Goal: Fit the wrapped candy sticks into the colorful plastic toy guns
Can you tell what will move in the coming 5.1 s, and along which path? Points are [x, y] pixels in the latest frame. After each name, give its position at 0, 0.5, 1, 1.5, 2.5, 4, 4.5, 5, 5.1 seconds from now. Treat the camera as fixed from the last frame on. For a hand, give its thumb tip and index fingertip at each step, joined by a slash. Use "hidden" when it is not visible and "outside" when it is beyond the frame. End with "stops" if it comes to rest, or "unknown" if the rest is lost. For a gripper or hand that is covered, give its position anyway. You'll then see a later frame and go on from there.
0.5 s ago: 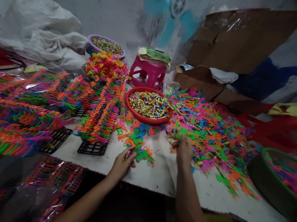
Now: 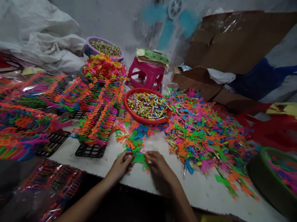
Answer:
orange and green toy guns: hidden [159, 147] [139, 164] [143, 149] [188, 136] hidden hidden hidden hidden
few wrapped candy sticks: [127, 157] [129, 157] [132, 157] [134, 157] hidden hidden hidden hidden hidden
left hand: [134, 155]/[134, 154] [136, 153]/[136, 149] [138, 158]/[136, 162] [140, 158]/[139, 154] [129, 156]/[132, 148] [132, 154]/[136, 150] [132, 154]/[136, 151] [139, 157]/[144, 151] [139, 156]/[144, 152]
right hand: [150, 164]/[142, 155] [159, 149]/[157, 156] [143, 169]/[141, 156] [146, 151]/[145, 157] [178, 137]/[179, 137] [149, 106]/[150, 104] [168, 91]/[166, 93] unknown

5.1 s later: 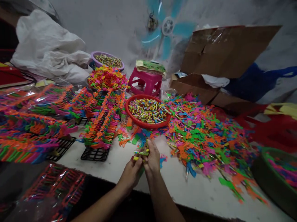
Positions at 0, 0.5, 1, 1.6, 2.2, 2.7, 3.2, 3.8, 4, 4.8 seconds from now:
handful of wrapped candy sticks: [142, 154] [137, 160] [132, 155] [130, 156] [130, 158] [130, 159] [135, 158] [132, 162] [132, 158] [135, 165]
blue and pink toy guns: hidden hidden hidden hidden [160, 159] [162, 159] [150, 155] [148, 163] [153, 153] [152, 157]
left hand: [141, 156]/[145, 153] [140, 159]/[142, 158] [138, 159]/[138, 153] [133, 150]/[135, 149] [138, 161]/[138, 160] [138, 159]/[138, 158] [143, 159]/[144, 157] [141, 161]/[142, 167] [141, 159]/[141, 156] [145, 167]/[148, 163]
right hand: [150, 139]/[148, 140] [141, 143]/[141, 140] [142, 143]/[142, 138] [143, 149]/[140, 144] [163, 153]/[162, 150] [165, 158]/[170, 161] [159, 152]/[162, 150] [146, 165]/[144, 161] [154, 152]/[154, 157] [151, 157]/[152, 165]

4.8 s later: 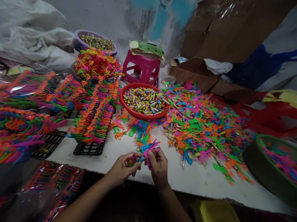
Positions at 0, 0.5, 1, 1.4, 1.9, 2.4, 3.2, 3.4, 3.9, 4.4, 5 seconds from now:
handful of wrapped candy sticks: [131, 160] [129, 155] [129, 153] [129, 154] [130, 156] [122, 148] [128, 148] [129, 148] [130, 151] [130, 151] [130, 155]
green and orange toy guns: hidden [149, 143] [151, 144] [146, 146] [145, 148] hidden hidden hidden hidden hidden hidden
orange and green toy guns: hidden hidden hidden hidden hidden hidden [149, 144] [144, 146] [143, 161] [147, 148] [146, 149]
left hand: [142, 162]/[145, 157] [137, 155]/[136, 153] [138, 153]/[138, 148] [137, 154]/[137, 149] [138, 156]/[139, 153] [132, 147]/[131, 146] [135, 147]/[134, 144] [137, 146]/[135, 143] [138, 151]/[136, 149] [138, 150]/[137, 146] [137, 154]/[139, 149]
right hand: [148, 151]/[149, 159] [172, 133]/[173, 134] [152, 146]/[153, 152] [143, 151]/[144, 160] [142, 152]/[143, 160] unknown

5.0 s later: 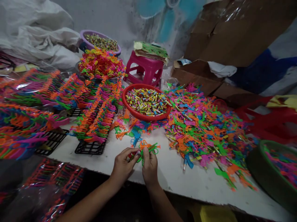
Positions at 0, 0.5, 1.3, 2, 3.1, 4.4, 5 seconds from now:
handful of wrapped candy sticks: [131, 156] [137, 152] [130, 155] [132, 155] hidden [134, 154] [138, 159]
green and blue toy guns: hidden hidden [145, 154] [152, 152] hidden hidden hidden
blue and orange toy guns: [135, 137] [135, 137] [135, 137] [135, 137] [135, 137] [148, 151] [149, 154]
left hand: [139, 155]/[140, 150] [144, 154]/[146, 148] [139, 155]/[138, 152] [142, 154]/[141, 150] [131, 146]/[130, 143] [140, 153]/[139, 151] [142, 159]/[142, 159]
right hand: [146, 149]/[140, 150] [151, 141]/[147, 147] [146, 147]/[149, 152] [151, 146]/[151, 148] [171, 133]/[171, 128] [147, 146]/[149, 148] [147, 150]/[149, 152]

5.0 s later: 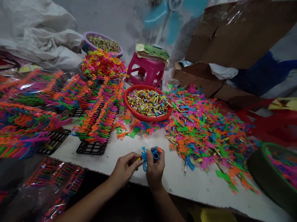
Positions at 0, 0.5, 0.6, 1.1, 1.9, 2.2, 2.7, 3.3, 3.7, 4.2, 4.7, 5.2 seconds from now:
handful of wrapped candy sticks: hidden hidden hidden hidden [156, 134] [145, 153] [138, 147] [137, 149] [138, 148] [131, 149] [129, 147] [125, 147]
yellow wrapped candy stick: hidden hidden hidden hidden hidden [154, 142] [154, 142] [154, 142] [154, 142] [145, 143] [136, 145] hidden
left hand: [143, 160]/[143, 160] [133, 151]/[134, 145] [133, 152]/[135, 147] [132, 151]/[136, 150] [134, 147]/[137, 146] [134, 146]/[135, 141] [140, 148]/[138, 139] [135, 142]/[135, 145] [144, 149]/[144, 147] [137, 150]/[137, 148] [137, 149]/[135, 145] [132, 145]/[132, 144]
right hand: [148, 151]/[150, 153] [207, 117]/[209, 116] [189, 112]/[190, 109] [144, 113]/[142, 103] [157, 125]/[158, 120] [148, 142]/[148, 139] [143, 140]/[144, 137] [143, 141]/[143, 138] [147, 142]/[141, 138] [147, 146]/[147, 137] [141, 145]/[138, 142] [155, 132]/[153, 135]

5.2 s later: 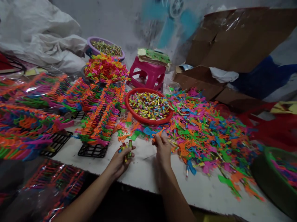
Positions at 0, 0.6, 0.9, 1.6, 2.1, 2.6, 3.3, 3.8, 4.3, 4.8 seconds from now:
handful of wrapped candy sticks: [126, 150] [127, 153] [133, 151] [136, 160] [130, 153] [133, 156] [133, 154] [127, 149] [130, 156] [129, 155]
blue and orange toy guns: [153, 134] [141, 154] [159, 149] [151, 149] hidden hidden hidden hidden hidden hidden
blue and pink toy guns: hidden hidden hidden hidden hidden hidden hidden [165, 151] [172, 147] [161, 160]
left hand: [133, 148]/[133, 147] [135, 149]/[133, 150] [141, 155]/[140, 150] [144, 163]/[145, 154] [137, 154]/[135, 151] [139, 158]/[138, 155] [140, 157]/[137, 151] [137, 152]/[133, 148] [138, 157]/[134, 153] [137, 156]/[133, 154]
right hand: [156, 135]/[154, 139] [147, 158]/[145, 148] [154, 149]/[154, 148] [148, 150]/[148, 152] [178, 128]/[179, 124] [159, 149]/[158, 141] [173, 134]/[173, 129] [174, 154]/[172, 150] [172, 151]/[175, 153] [158, 165]/[160, 159]

